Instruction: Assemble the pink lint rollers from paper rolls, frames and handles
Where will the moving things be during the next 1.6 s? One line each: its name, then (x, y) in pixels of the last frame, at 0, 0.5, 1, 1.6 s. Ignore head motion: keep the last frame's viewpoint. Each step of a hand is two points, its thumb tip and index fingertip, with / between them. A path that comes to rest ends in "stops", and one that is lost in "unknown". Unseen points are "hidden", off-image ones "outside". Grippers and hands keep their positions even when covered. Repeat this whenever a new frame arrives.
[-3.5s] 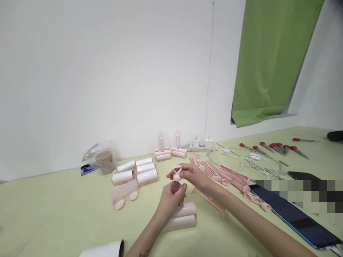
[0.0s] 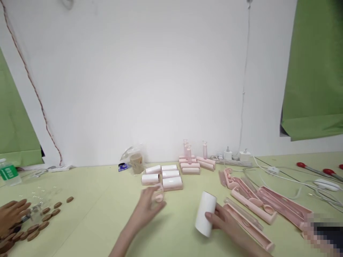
white paper roll: (205, 213) (215, 219) (225, 212) (225, 212)
translucent roller cover: (155, 194) (156, 201) (199, 201) (191, 214)
pair of pink round end caps: (158, 198) (157, 205) (200, 204) (244, 200)
left hand: (164, 203)/(162, 189) (151, 196)/(149, 196) (192, 206)/(191, 194) (180, 208)/(178, 206)
right hand: (204, 210)/(198, 204) (210, 217)/(204, 199) (211, 203)/(201, 204) (232, 180)/(226, 181)

